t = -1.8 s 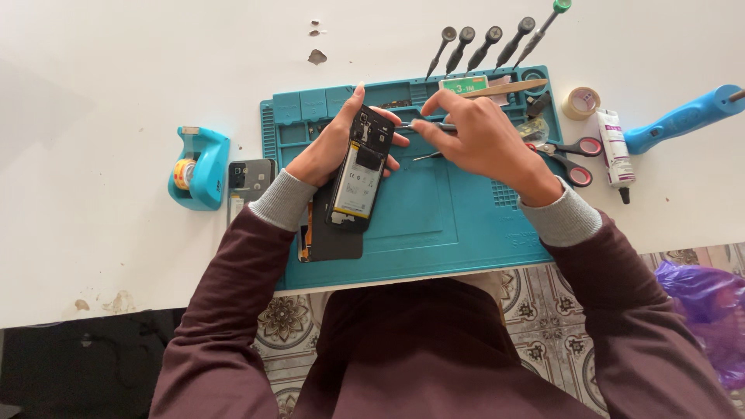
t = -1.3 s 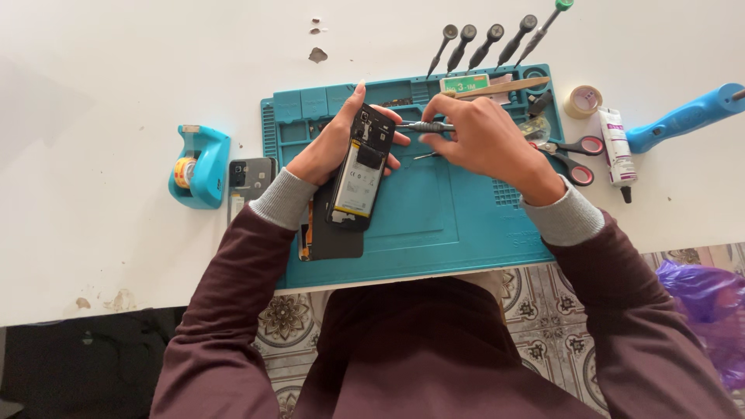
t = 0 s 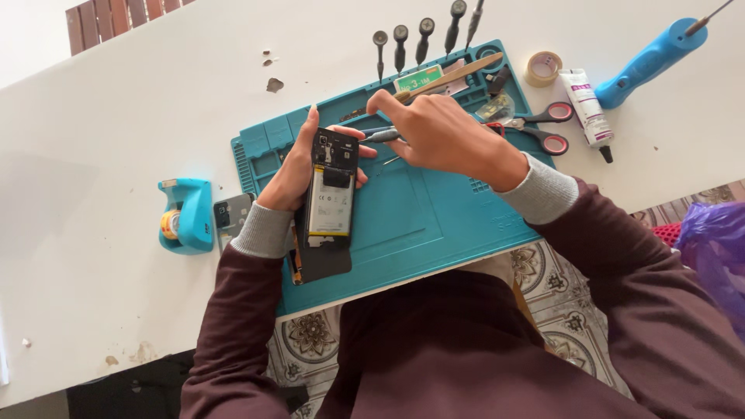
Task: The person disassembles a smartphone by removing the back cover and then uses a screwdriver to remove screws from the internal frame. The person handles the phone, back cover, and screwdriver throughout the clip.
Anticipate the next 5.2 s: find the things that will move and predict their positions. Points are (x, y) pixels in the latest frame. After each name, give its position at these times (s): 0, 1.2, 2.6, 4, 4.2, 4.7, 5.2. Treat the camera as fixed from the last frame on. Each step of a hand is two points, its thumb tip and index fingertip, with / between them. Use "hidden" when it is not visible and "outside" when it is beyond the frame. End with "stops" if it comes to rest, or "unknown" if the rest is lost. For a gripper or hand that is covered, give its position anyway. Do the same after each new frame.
opened black smartphone with exposed battery: (333, 189) (333, 188) (326, 185) (324, 194) (322, 193) (313, 191) (315, 197)
left hand: (309, 112)/(362, 136) (309, 113)/(359, 135) (297, 115)/(346, 130) (308, 121)/(354, 133) (306, 119)/(350, 129) (301, 118)/(343, 127) (311, 122)/(353, 136)
right hand: (383, 144)/(376, 107) (383, 145)/(372, 109) (389, 146)/(395, 128) (390, 144)/(415, 141) (389, 140)/(417, 141) (379, 134)/(418, 148) (382, 136)/(412, 145)

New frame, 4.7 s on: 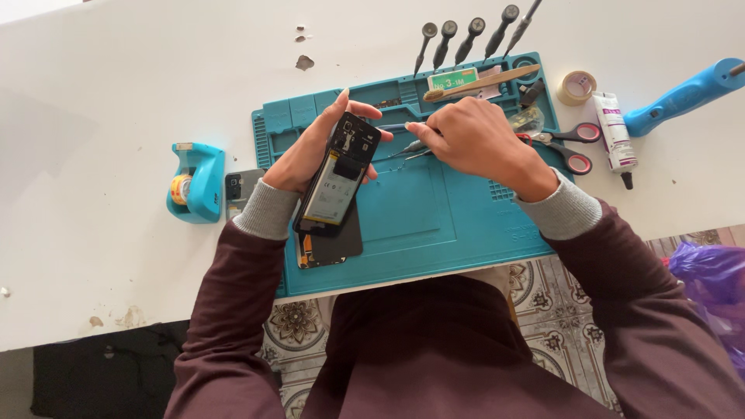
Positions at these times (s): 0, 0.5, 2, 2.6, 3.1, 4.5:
dark precision screwdriver: (424, 143) (426, 143) (434, 136) (428, 140) (436, 113) (415, 134)
left hand: (341, 98)/(375, 115) (350, 104)/(384, 125) (346, 103)/(382, 118) (353, 107)/(388, 124) (343, 102)/(381, 117) (342, 99)/(383, 125)
right hand: (412, 128)/(447, 147) (414, 129)/(441, 143) (429, 122)/(451, 126) (419, 126)/(441, 134) (417, 111)/(440, 112) (394, 151)/(392, 124)

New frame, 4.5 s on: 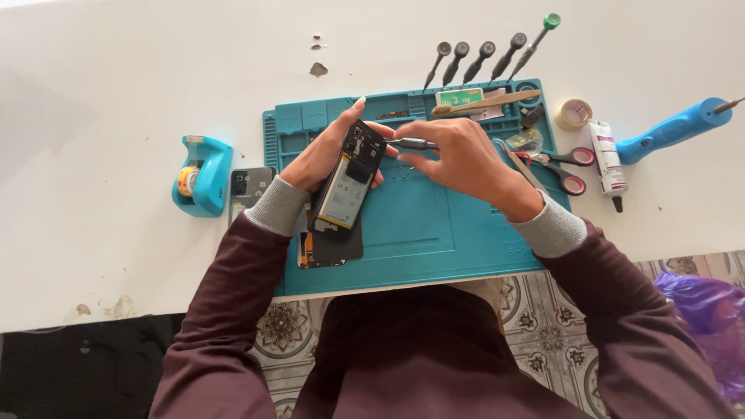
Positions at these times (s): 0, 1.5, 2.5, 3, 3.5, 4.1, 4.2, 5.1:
right hand: (403, 158)/(402, 133) (401, 152)/(398, 134) (408, 133)/(420, 147) (409, 142)/(419, 135) (404, 146)/(414, 123) (400, 160)/(412, 123) (403, 145)/(416, 132) (405, 147)/(415, 134)

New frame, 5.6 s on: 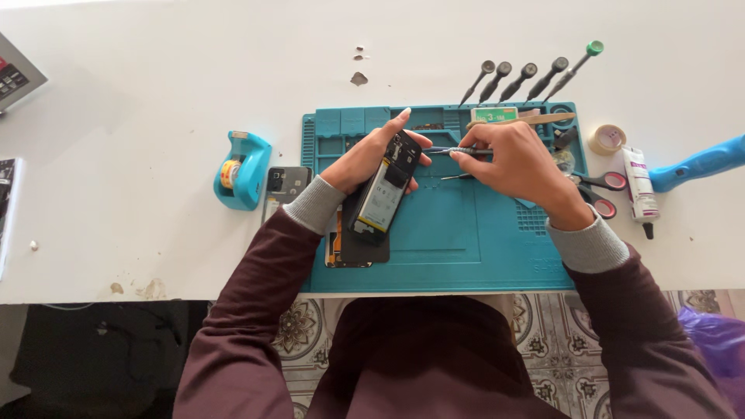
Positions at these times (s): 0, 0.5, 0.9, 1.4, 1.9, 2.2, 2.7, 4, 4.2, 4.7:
opened black smartphone with exposed battery: (385, 189) (398, 186) (407, 184) (404, 185) (404, 184) (403, 188) (376, 193) (411, 158) (408, 158) (404, 160)
dark precision screwdriver: (468, 151) (476, 159) (472, 160) (469, 143) (461, 145) (458, 143) (411, 110) hidden hidden (393, 102)
left hand: (402, 115)/(426, 146) (404, 115)/(427, 142) (404, 115)/(431, 142) (405, 115)/(431, 143) (401, 113)/(426, 140) (401, 112)/(429, 139) (372, 89)/(423, 120) (366, 87)/(410, 119) stops
right hand: (456, 157)/(466, 150) (460, 166)/(471, 159) (459, 166)/(472, 158) (459, 150)/(462, 137) (445, 153)/(445, 136) (440, 148)/(447, 133) (406, 111)/(422, 109) (389, 101)/(370, 79) (393, 100)/(381, 77) (388, 108)/(390, 87)

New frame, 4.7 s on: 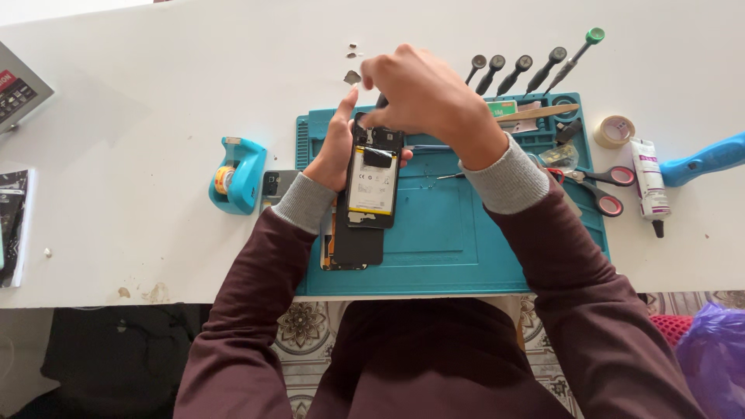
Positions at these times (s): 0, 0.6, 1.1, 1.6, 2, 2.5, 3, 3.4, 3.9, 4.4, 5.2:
opened black smartphone with exposed battery: (374, 172) (374, 170) (374, 172) (375, 170) (368, 182) (369, 202) stops
dark precision screwdriver: (382, 102) (384, 105) (381, 104) (394, 115) (405, 124) (455, 151) (459, 154) (467, 147) (468, 145) (452, 151) (446, 166)
left hand: (350, 88)/(403, 118) (348, 88)/(403, 118) (345, 87)/(402, 114) (355, 96)/(394, 109) (357, 101)/(385, 118) (400, 155)/(390, 147) (414, 171)/(407, 166) (441, 212)/(423, 207) (316, 381)/(306, 357) (182, 275)/(183, 268) (7, 212)/outside
right hand: (377, 109)/(378, 88) (377, 107)/(372, 85) (375, 109)/(385, 99) (379, 103)/(391, 102) (411, 130)/(411, 117) (452, 163)/(448, 146) (451, 165)/(449, 149) (456, 159)/(455, 142) (457, 157)/(454, 142) (447, 164)/(444, 148) (440, 183)/(436, 165)

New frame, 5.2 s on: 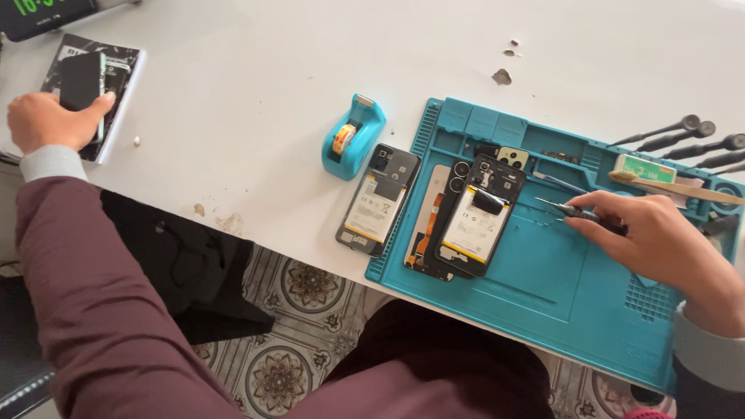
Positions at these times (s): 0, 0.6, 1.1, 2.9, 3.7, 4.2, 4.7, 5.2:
dark precision screwdriver: (582, 214) (588, 216) (588, 219) (598, 221) (594, 221) (592, 222) (593, 224) (574, 236)
smartphone with black screen and pale teal edge: (79, 88) (169, 23) (487, 7) (578, 56) (580, 57) (580, 58) (571, 61) (562, 64)
left hand: (120, 90)/(76, 108) (190, 50)/(150, 19) (492, 45)/outside (572, 93)/(603, 21) (589, 81)/(579, 23) (588, 82)/(612, 24) unknown
right hand: (569, 229)/(567, 207) (572, 229)/(574, 209) (579, 229)/(578, 209) (587, 227)/(584, 212) (584, 230)/(583, 213) (581, 230)/(579, 213) (580, 231)/(579, 214) (565, 246)/(569, 234)

